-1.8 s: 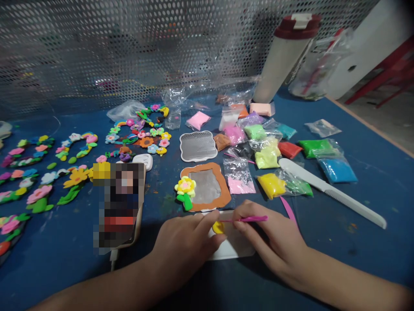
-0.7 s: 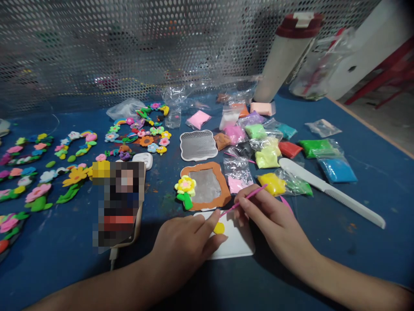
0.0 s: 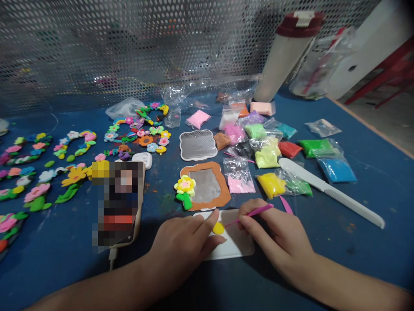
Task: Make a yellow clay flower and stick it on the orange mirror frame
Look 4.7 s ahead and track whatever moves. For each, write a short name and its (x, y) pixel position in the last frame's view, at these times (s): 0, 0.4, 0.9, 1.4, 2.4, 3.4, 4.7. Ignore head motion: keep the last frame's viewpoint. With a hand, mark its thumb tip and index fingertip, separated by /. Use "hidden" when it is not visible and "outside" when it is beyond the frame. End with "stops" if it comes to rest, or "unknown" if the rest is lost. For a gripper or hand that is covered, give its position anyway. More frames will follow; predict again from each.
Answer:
thin pink sculpting stick: (249, 215) (247, 219) (246, 221) (259, 231) (243, 226) (244, 220) (269, 233)
left hand: (225, 240)/(219, 215) (223, 236)/(220, 213) (224, 237)/(220, 214) (223, 243)/(217, 214) (223, 238)/(210, 209) (222, 239)/(218, 219) (221, 239)/(218, 218)
right hand: (243, 217)/(240, 227) (241, 219)/(239, 231) (237, 225)/(232, 234) (250, 234)/(247, 241) (234, 227)/(227, 233) (237, 222)/(231, 228) (254, 234)/(247, 239)

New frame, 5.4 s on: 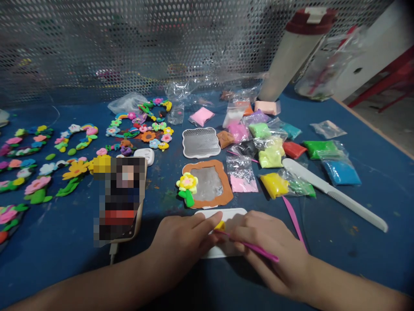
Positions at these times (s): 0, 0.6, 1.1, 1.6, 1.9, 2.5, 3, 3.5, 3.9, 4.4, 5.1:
thin pink sculpting stick: (250, 246) (269, 235) (267, 232) (279, 231) (282, 229) (307, 219) (265, 226) (279, 238) stops
small yellow clay disc: (219, 225) (221, 233) (223, 240) (222, 240) (220, 236) (216, 232) stops
bag of black clay: (244, 149) (244, 149) (244, 149) (244, 149) (244, 149) (244, 149) (244, 149) (244, 149) (247, 148) (256, 130) (225, 144)
left hand: (219, 234)/(220, 216) (223, 237)/(221, 217) (235, 265)/(216, 221) (225, 247)/(219, 226) (212, 239)/(226, 224) (212, 242)/(215, 221) (221, 237)/(220, 212) (205, 242)/(218, 239) (213, 246)/(205, 250) (178, 169)/(180, 188) (218, 161)/(211, 176)
right hand: (241, 246)/(229, 249) (257, 238)/(251, 245) (258, 236)/(252, 244) (263, 231)/(258, 238) (265, 227)/(261, 234) (290, 209)/(271, 202) (293, 253)/(262, 235) (286, 164)/(293, 153) (245, 146)/(252, 139) (266, 125)/(262, 120) (262, 139)/(249, 132)

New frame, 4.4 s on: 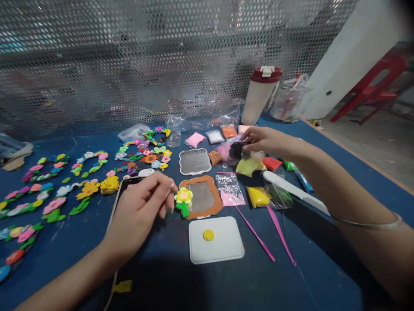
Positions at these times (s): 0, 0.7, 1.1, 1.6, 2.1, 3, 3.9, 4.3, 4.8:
bag of black clay: (236, 150) (207, 163) (204, 178) (207, 179) (209, 170) (201, 181) (196, 179) (197, 172) (196, 194)
left hand: (174, 182)/(176, 196) (203, 175)/(198, 186) (213, 197)/(205, 205) (218, 174)/(213, 194) (198, 162)/(191, 183) (210, 189)/(210, 150) (202, 186)/(202, 155) (196, 175)/(195, 141) (200, 162)/(201, 175)
right hand: (243, 146)/(241, 142) (239, 157)/(229, 153) (201, 188)/(217, 204) (210, 168)/(226, 191) (218, 161)/(229, 189) (208, 179)/(209, 179) (216, 159)/(216, 162) (207, 179)/(214, 157) (212, 172)/(223, 151)

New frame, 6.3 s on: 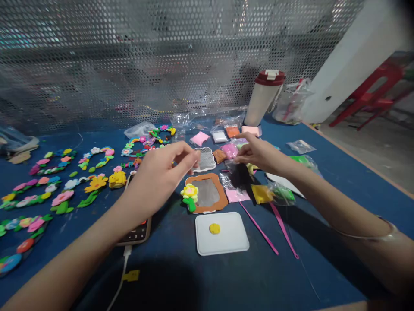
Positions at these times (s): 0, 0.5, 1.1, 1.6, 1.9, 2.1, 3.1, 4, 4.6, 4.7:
thin pink sculpting stick: (259, 227) (259, 227) (259, 227) (259, 227) (259, 227) (259, 227) (259, 227) (259, 209) (254, 212) (254, 212)
small yellow clay disc: (215, 229) (214, 228) (187, 223) (188, 226) (189, 220) (211, 237) (213, 232) (217, 234) hidden hidden
thin metal wire: (310, 280) (310, 280) (310, 280) (310, 280) (310, 280) (310, 280) (310, 280) (310, 280) (298, 255) (288, 256)
left hand: (201, 152)/(198, 167) (220, 254)/(210, 236) (210, 248)/(196, 246) (188, 229)/(187, 219) (177, 230)/(187, 222) (204, 234)/(205, 243) (196, 225)/(203, 231) (218, 240)/(220, 220) (203, 236)/(214, 242) (206, 235)/(215, 241)
right hand: (232, 158)/(231, 141) (236, 234)/(226, 241) (239, 234)/(230, 223) (241, 228)/(230, 225) (243, 229)/(231, 225) (245, 228)/(233, 225) (254, 219)/(246, 219) (255, 199)/(262, 212) (280, 211)/(291, 218) (284, 213)/(295, 222)

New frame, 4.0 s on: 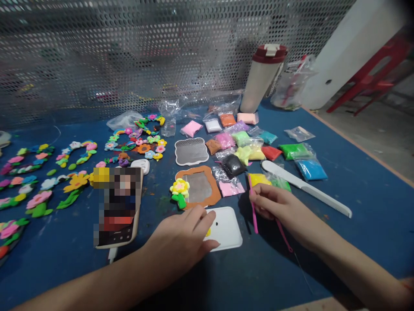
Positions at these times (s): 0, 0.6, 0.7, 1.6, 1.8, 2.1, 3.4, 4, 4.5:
thin metal wire: (300, 265) (293, 250) (283, 251) (319, 261) (288, 215) (261, 174) (273, 174) (302, 202) (277, 203)
left hand: (209, 238)/(211, 217) (192, 235)/(205, 240) (195, 234)/(206, 239) (206, 232)/(211, 228) (213, 242)/(215, 232) (212, 240)/(218, 226) (217, 245)/(222, 238) (206, 243)/(223, 230) (206, 258)/(216, 245)
right hand: (249, 193)/(256, 207) (276, 204)/(287, 211) (280, 206)/(292, 215) (292, 182)/(290, 172) (277, 173)/(271, 163) (260, 170)/(261, 186) (255, 177)/(256, 195) (256, 187)/(237, 184) (235, 195)/(228, 197)

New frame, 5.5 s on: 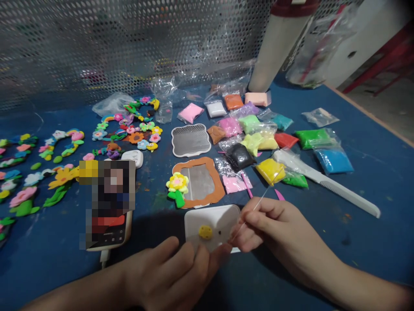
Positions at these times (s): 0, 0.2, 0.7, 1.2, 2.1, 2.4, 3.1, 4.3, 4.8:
thin metal wire: (254, 210) (254, 208) (255, 210) (260, 204) (269, 200) (269, 201) (266, 203) (248, 197) (247, 197)
left hand: (207, 253)/(217, 255) (207, 254)/(217, 257) (204, 252)/(221, 253) (205, 253)/(222, 251) (210, 258)/(226, 257) (206, 253)/(222, 251) (198, 254)/(214, 251) (207, 240)/(204, 224) (207, 240)/(203, 225)
right hand: (238, 211)/(239, 228) (239, 209)/(241, 228) (241, 216)/(244, 231) (242, 215)/(245, 228) (246, 219)/(245, 233) (244, 218)/(245, 231) (244, 210)/(248, 229) (214, 221)/(212, 227) (213, 221)/(211, 227)

